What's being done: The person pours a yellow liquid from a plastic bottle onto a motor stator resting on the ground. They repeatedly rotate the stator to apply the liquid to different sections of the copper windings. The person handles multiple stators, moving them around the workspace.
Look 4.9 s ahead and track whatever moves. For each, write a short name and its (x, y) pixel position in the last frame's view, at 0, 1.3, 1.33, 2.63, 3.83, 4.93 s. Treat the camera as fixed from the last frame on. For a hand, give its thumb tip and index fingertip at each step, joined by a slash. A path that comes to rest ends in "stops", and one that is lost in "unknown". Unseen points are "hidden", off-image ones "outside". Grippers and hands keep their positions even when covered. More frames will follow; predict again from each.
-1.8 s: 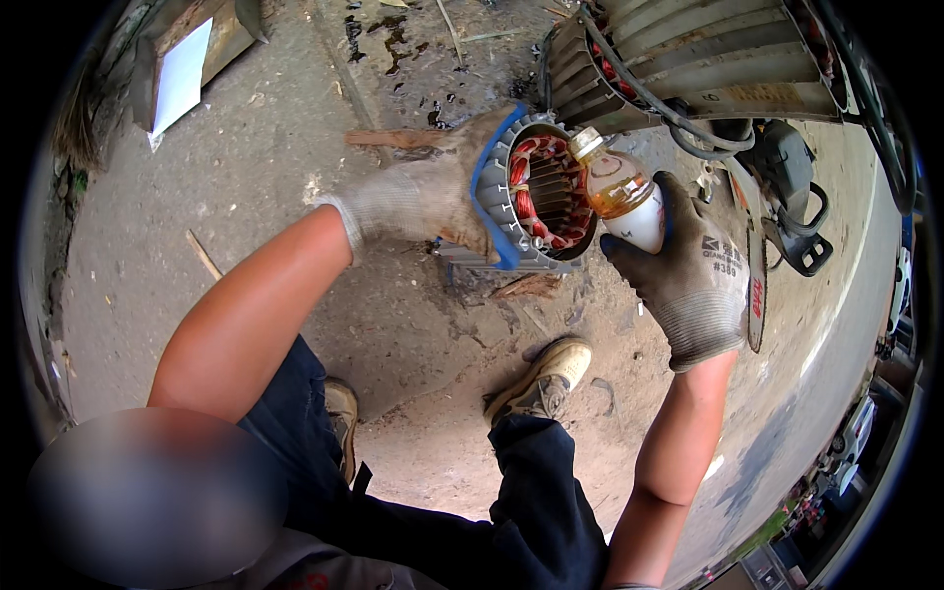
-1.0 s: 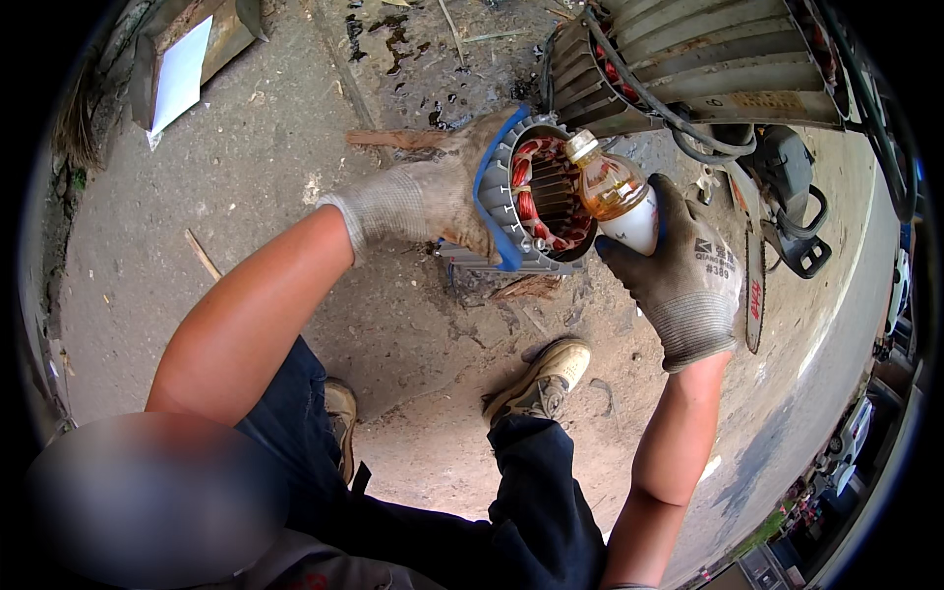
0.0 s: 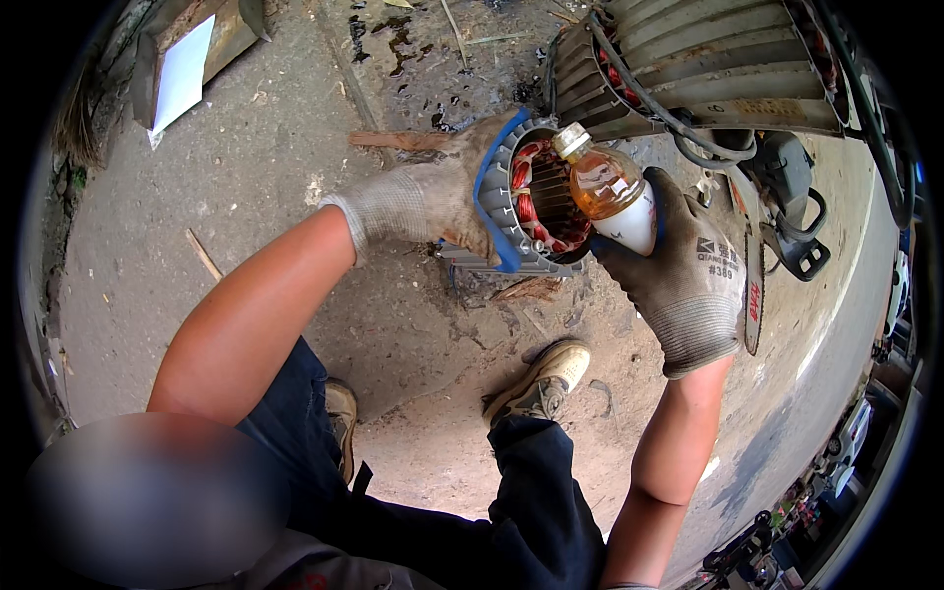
plastic bottle of yellow liquid: (612, 195) (622, 188) (622, 187) (622, 182) (619, 183) (611, 248)
left hand: (490, 278)/(512, 135) (486, 269)/(513, 126) (486, 268)/(513, 125) (478, 247)/(491, 232) (493, 254)/(500, 163) (494, 264)/(504, 164)
right hand: (607, 244)/(653, 172) (630, 248)/(670, 163) (632, 248)/(671, 162) (633, 244)/(667, 155) (632, 244)/(667, 161) (623, 312)/(655, 216)

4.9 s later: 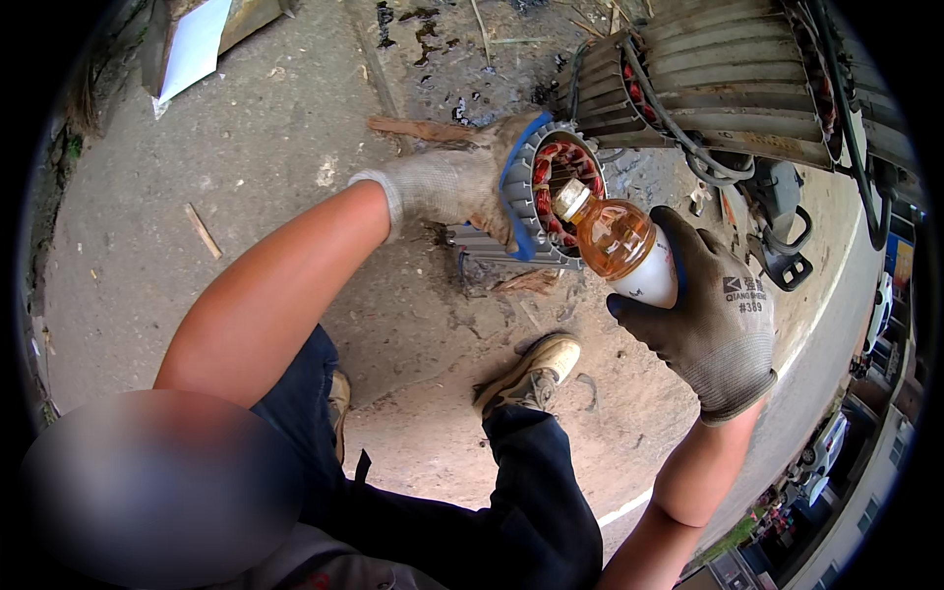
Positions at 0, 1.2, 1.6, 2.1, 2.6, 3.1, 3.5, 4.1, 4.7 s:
plastic bottle of yellow liquid: (622, 248) (564, 332) (578, 325) (626, 312) (613, 258) (611, 254) (605, 266) (602, 288) (609, 303)
small silver finned stator: (537, 198) (532, 220) (556, 220) stops
left hand: (509, 255)/(521, 161) (488, 98)/(534, 135) (548, 98)/(567, 129) (486, 22)/(522, 44) (482, 9)/(516, 43) (499, 16)/(521, 54) (511, 20)/(519, 60) (529, 43)/(527, 63) (534, 36)/(524, 87)
right hand: (631, 306)/(664, 222) (526, 380)/(542, 301) (543, 360)/(572, 296) (597, 350)/(641, 298) (600, 306)/(640, 271) (599, 306)/(643, 269) (594, 315)/(635, 280) (594, 336)/(633, 303) (604, 350)/(641, 320)

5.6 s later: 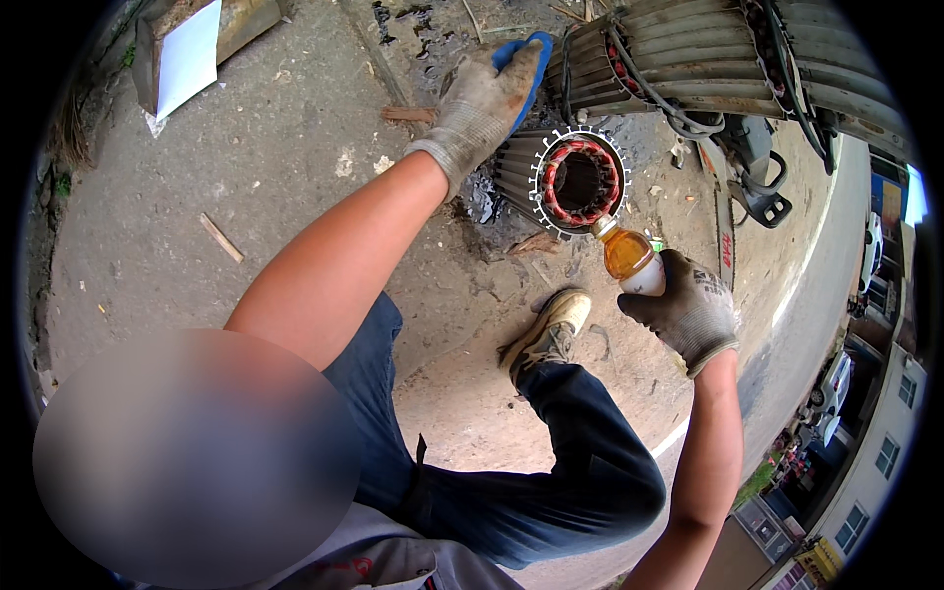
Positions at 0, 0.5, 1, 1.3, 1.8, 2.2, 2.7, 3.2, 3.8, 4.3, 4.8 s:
plastic bottle of yellow liquid: (633, 261) (647, 253) (657, 242) (659, 226) (657, 203) (649, 188) (633, 187) (611, 206) (621, 182) (649, 186) (662, 211)
right hand: (632, 300)/(659, 265) (644, 294)/(670, 266) (652, 279)/(682, 256) (653, 264)/(683, 242) (652, 243)/(684, 215) (644, 227)/(679, 200) (626, 225)/(662, 196) (614, 248)/(644, 217) (616, 223)/(655, 192) (645, 223)/(680, 191) (657, 249)/(691, 222)

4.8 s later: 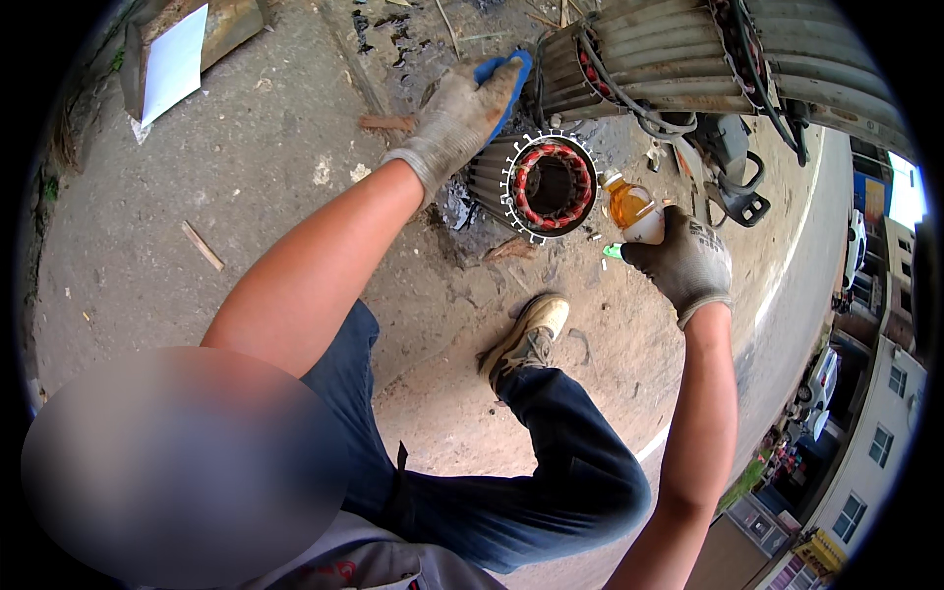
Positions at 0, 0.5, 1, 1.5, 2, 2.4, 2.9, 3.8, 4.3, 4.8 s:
plastic bottle of yellow liquid: (636, 214) (627, 250) (591, 258) (571, 209) (586, 190) (603, 189) (626, 227) hidden hidden (664, 131)
left hand: (528, 61)/(506, 72) (535, 61)/(510, 85) (529, 55)/(510, 84) (534, 56)/(513, 87) (527, 64)/(504, 80) (524, 59)/(501, 79) (510, 60)/(495, 78) (367, 161)/(367, 162) outside outside/(608, 25)
right hand: (632, 251)/(666, 223) (624, 287)/(655, 257) (594, 297)/(625, 262) (580, 253)/(613, 222) (586, 232)/(623, 206) (591, 228)/(627, 214) (603, 242)/(625, 210) (626, 157)/(629, 150) (783, 155)/(745, 144) (771, 148)/(739, 137)

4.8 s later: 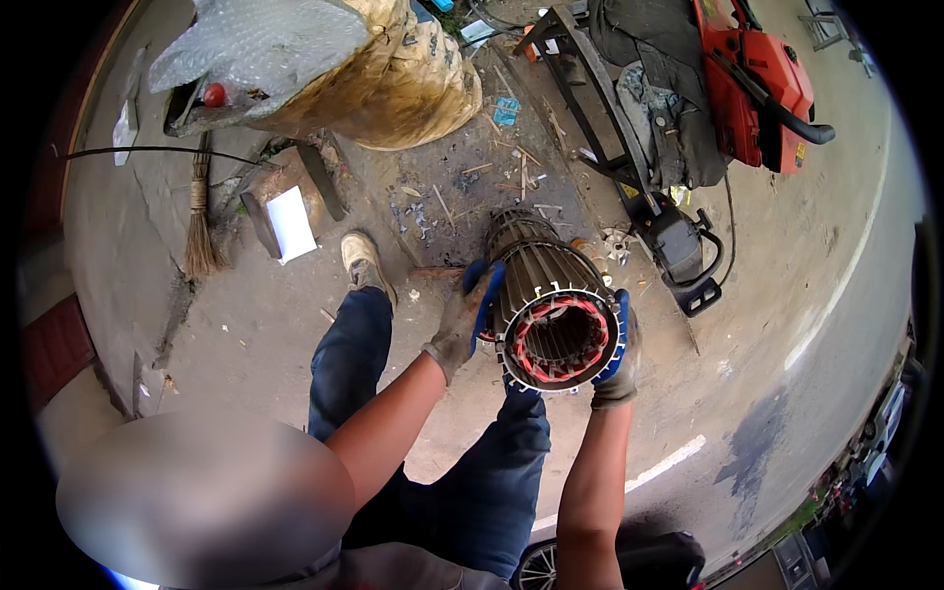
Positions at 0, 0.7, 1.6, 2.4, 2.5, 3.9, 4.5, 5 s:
dark finned stator with cable: (553, 317) (554, 320) (390, 221) (393, 196) (392, 196) (404, 190) stops
dark finned stator with cable: (527, 243) (527, 243) (527, 243) (527, 243) (527, 243) (527, 243) (529, 277) (533, 272)
left hand: (492, 270)/(486, 261) (493, 282)/(498, 276) (358, 197)/(376, 201) (388, 153)/(393, 159) (385, 153)/(390, 160) (483, 224)/(469, 230) (500, 226)/(502, 234) (487, 246)/(490, 242)
right hand: (614, 307)/(602, 292) (613, 324)/(589, 308) (421, 248)/(433, 230) (424, 229)/(422, 223) (428, 230)/(422, 223) (600, 309)/(576, 300) (552, 288)/(568, 266) (554, 295)/(569, 273)

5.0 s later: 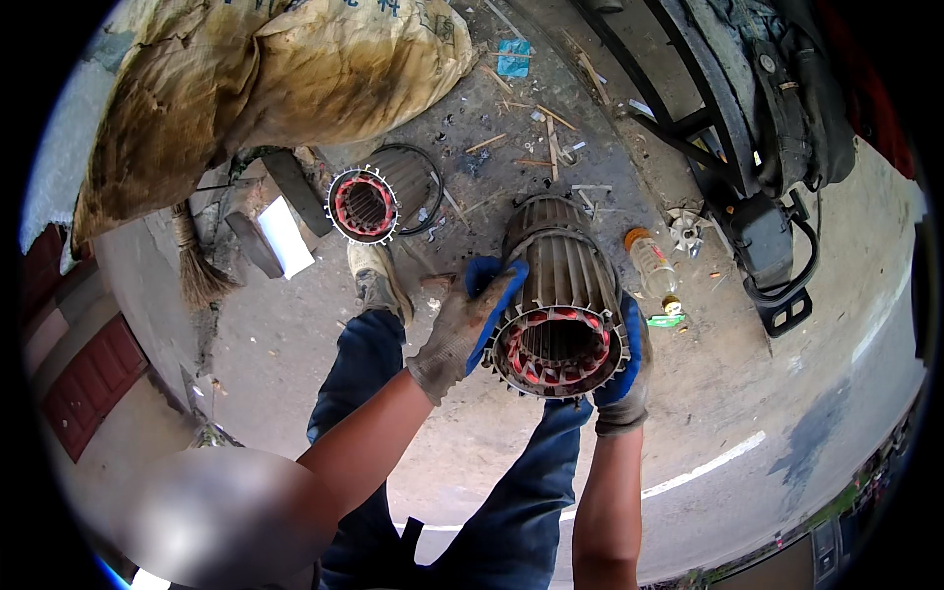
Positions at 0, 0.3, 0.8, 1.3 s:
dark finned stator with cable: (558, 324) (549, 327) (492, 138) (493, 120)
left hand: (493, 275)/(501, 262) (483, 290)/(506, 271) (440, 87)/(474, 87) (441, 76)/(465, 101)
right hand: (597, 332)/(619, 297) (621, 332)/(617, 301) (565, 128)/(556, 120) (582, 174)/(590, 150)

